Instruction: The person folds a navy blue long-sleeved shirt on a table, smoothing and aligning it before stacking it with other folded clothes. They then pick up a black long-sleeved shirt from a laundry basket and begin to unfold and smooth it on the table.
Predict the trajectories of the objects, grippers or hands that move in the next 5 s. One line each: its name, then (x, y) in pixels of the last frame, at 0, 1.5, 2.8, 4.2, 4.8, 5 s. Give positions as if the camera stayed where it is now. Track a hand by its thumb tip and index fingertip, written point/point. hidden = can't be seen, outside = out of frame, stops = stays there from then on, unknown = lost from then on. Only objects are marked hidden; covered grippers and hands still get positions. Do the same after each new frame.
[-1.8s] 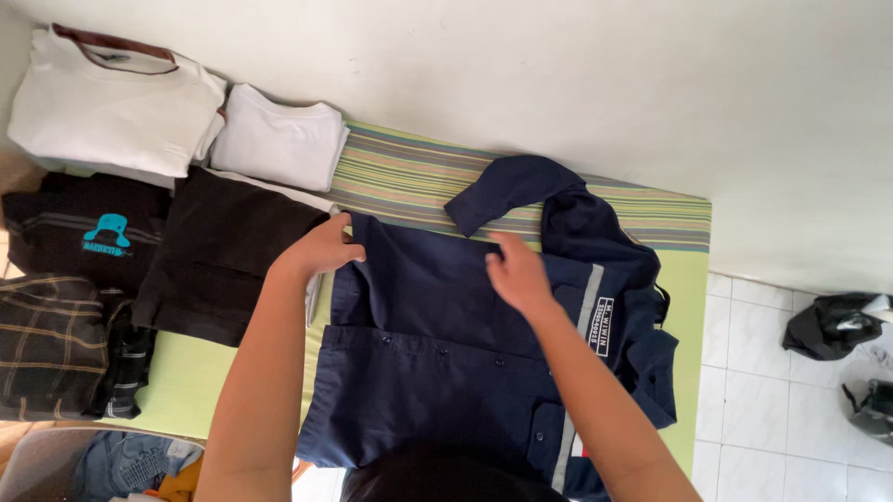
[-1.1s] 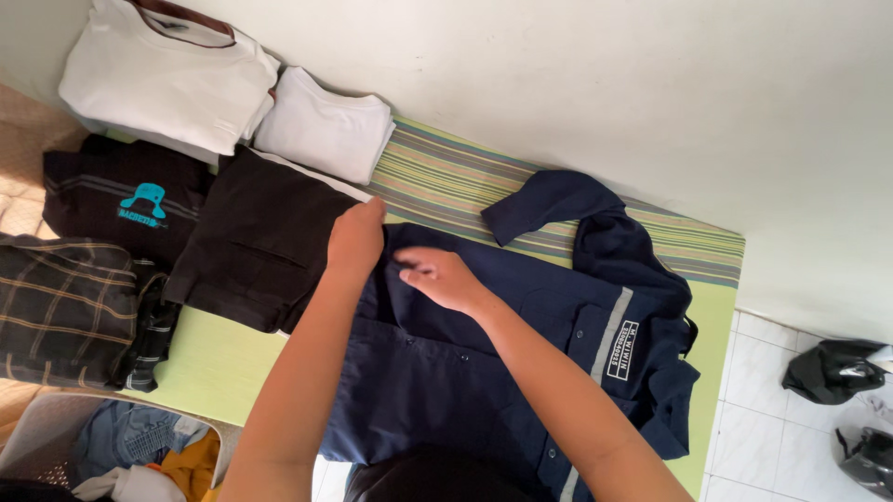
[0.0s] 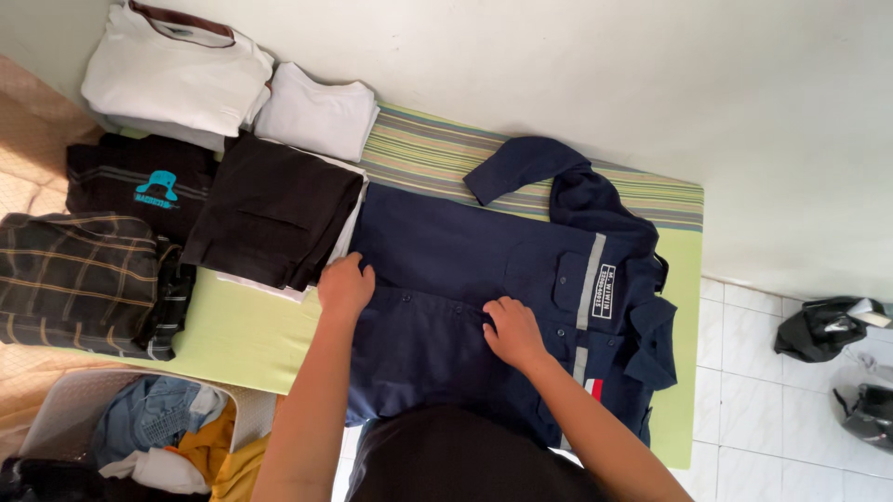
navy blue long-sleeved work shirt: (495, 314) (493, 316) (495, 325) (496, 328) (498, 330) (498, 336)
left hand: (370, 268)/(358, 263) (337, 416)/(341, 396) (384, 444)/(385, 446) (367, 421)/(365, 429) (311, 444)/(315, 442) (370, 413)/(369, 404)
right hand: (486, 327)/(486, 310) (427, 427)/(436, 433) (573, 446)/(571, 448) (621, 455)/(610, 459) (631, 471)/(630, 472) (667, 440)/(669, 445)

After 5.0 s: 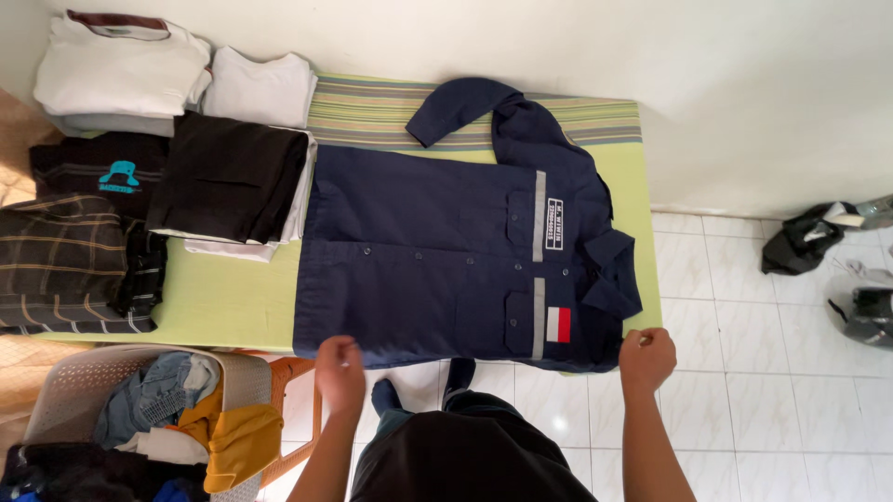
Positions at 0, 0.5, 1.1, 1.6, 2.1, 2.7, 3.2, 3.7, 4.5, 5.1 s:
navy blue long-sleeved work shirt: (463, 259) (463, 259) (463, 259) (463, 259) (474, 265) (472, 275) (467, 235) (467, 233) (468, 268) (469, 273)
left hand: (351, 347)/(349, 341) (461, 309)/(455, 275) (375, 297)/(364, 265) (369, 195)/(371, 168) (385, 182)/(382, 164) (449, 141)/(425, 90) (378, 74)/(376, 72) (411, 119)/(412, 91) (398, 319)/(380, 331) (394, 174)/(402, 162)
right hand: (639, 331)/(642, 336) (485, 309)/(490, 273) (485, 303)/(494, 268) (579, 181)/(587, 171) (596, 157)/(596, 160) (555, 146)/(575, 124) (571, 121)/(572, 110) (555, 117)/(565, 111) (597, 267)/(602, 274) (589, 233)/(580, 240)

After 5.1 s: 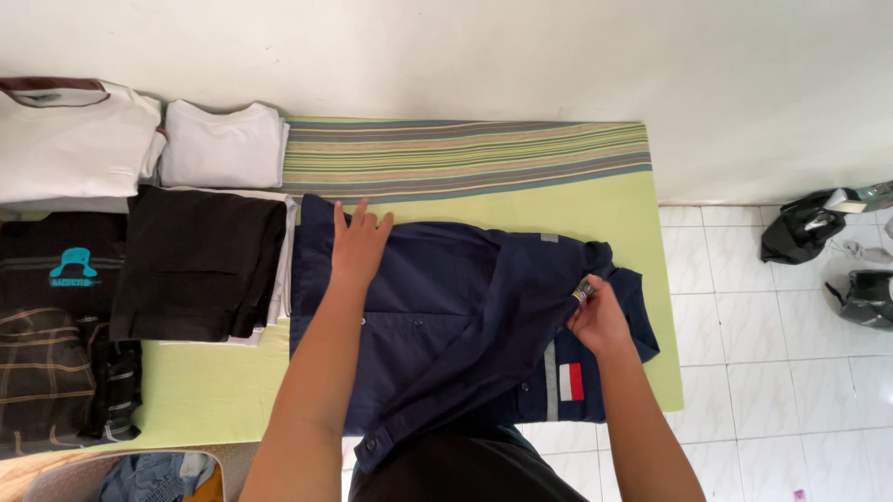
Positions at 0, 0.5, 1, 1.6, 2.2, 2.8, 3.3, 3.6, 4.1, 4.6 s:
navy blue long-sleeved work shirt: (467, 328) (467, 345) (468, 348) (484, 339) (486, 338) (483, 340) (479, 342) stops
left hand: (379, 230)/(386, 216) (342, 313)/(347, 300) (343, 288)/(347, 272) (344, 274)/(329, 271) (345, 318)/(343, 299) (325, 281)/(312, 284) (318, 272)/(302, 265) (335, 286)/(336, 266) (337, 335)/(329, 317) (337, 324)/(332, 319)
right hand: (591, 272)/(582, 278) (608, 343)/(594, 334) (634, 278)/(642, 273) (650, 255)/(659, 266) (581, 318)/(607, 333) (610, 304)/(592, 299) (612, 308)/(602, 301) (604, 317)/(592, 312) (603, 348)/(600, 348) (640, 300)/(636, 296)

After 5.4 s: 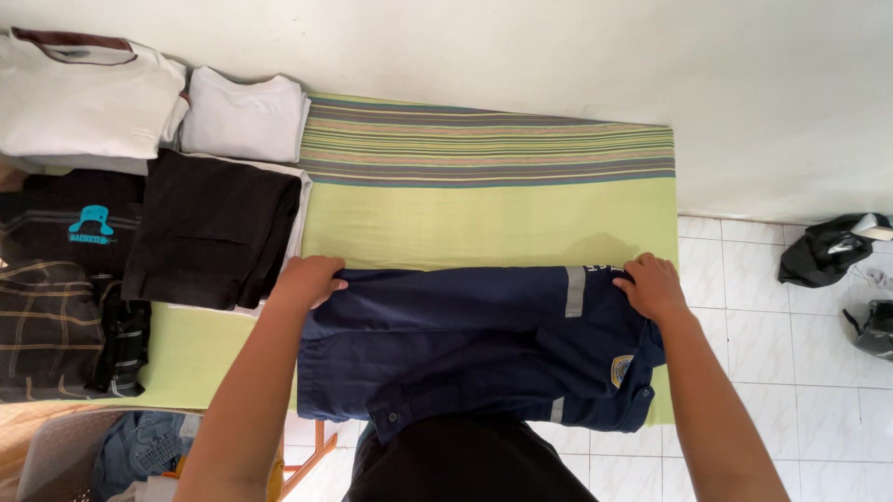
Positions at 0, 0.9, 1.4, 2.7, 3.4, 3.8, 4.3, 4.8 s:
left hand: (346, 284)/(333, 274) (426, 288)/(414, 247) (489, 395)/(484, 364) (377, 315)/(374, 276) (356, 289)/(340, 263) (367, 315)/(353, 281) (412, 298)/(402, 268) (430, 323)/(420, 287)
right hand: (615, 280)/(625, 269) (552, 299)/(573, 268) (615, 349)/(623, 366) (602, 300)/(609, 293) (621, 302)/(634, 297) (601, 316)/(595, 324) (564, 296)/(579, 266) (544, 325)/(556, 298)

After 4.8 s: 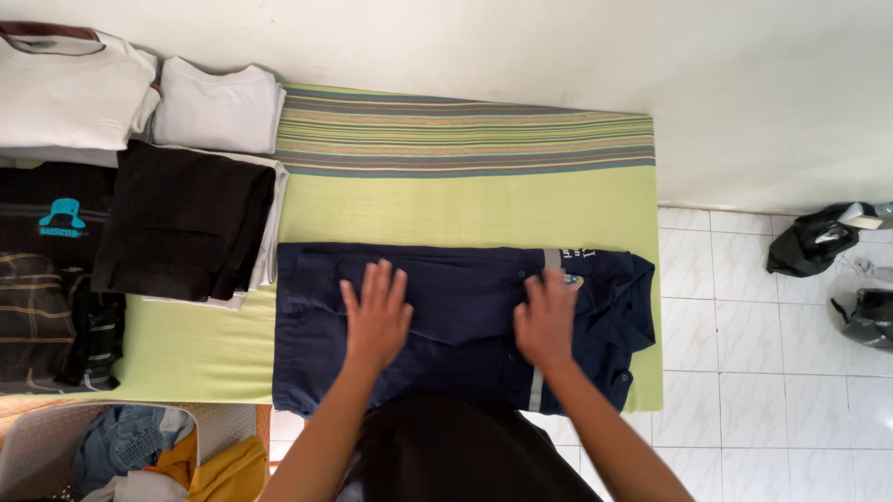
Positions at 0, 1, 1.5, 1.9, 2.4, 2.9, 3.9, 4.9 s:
navy blue long-sleeved work shirt: (460, 323) (460, 323) (461, 327) (455, 328) (456, 332) (455, 310) (459, 304) (469, 302)
left hand: (408, 308)/(398, 272) (287, 415)/(257, 424) (323, 405)/(330, 406) (314, 418)/(310, 424) (307, 416)/(300, 405) (292, 330)/(293, 328) (362, 328)/(324, 305) (298, 349)/(303, 380)
right hand: (521, 308)/(532, 281) (594, 426)/(620, 417) (585, 434)/(586, 426) (564, 454)/(570, 441) (596, 452)/(587, 444) (646, 349)/(627, 338) (596, 374)/(594, 378) (614, 342)/(606, 358)

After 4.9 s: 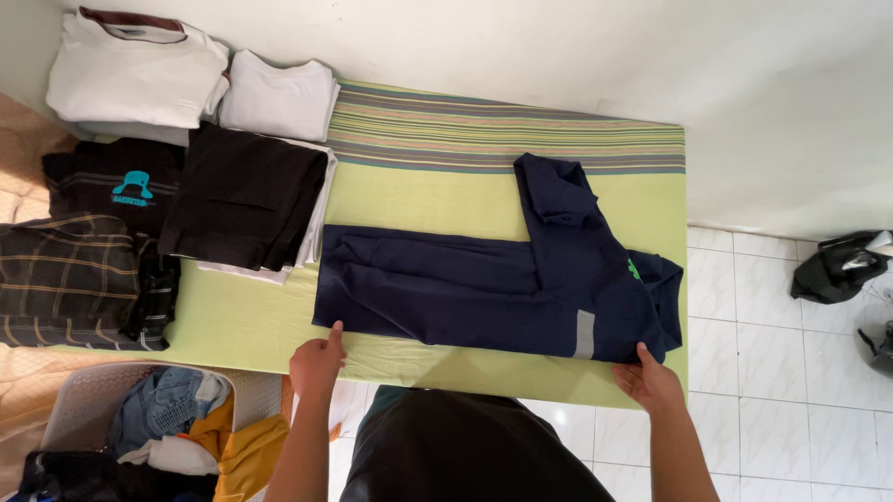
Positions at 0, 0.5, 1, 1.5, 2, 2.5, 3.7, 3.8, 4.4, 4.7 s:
left hand: (339, 325)/(340, 356) (336, 320)/(340, 322) (313, 331)/(319, 336) (357, 290)/(357, 279) (331, 284)/(324, 270) (456, 253)/(462, 255) (396, 314)/(389, 266) (388, 321)/(388, 257) (345, 268)/(326, 268) (359, 265)/(344, 271)
right hand: (642, 343)/(631, 360) (656, 345)/(652, 340) (653, 345)/(641, 368) (513, 303)/(518, 288) (514, 272)/(524, 267) (552, 228)/(545, 240) (586, 321)/(570, 319) (598, 320)/(586, 316) (640, 317)/(621, 317) (631, 312)/(617, 311)

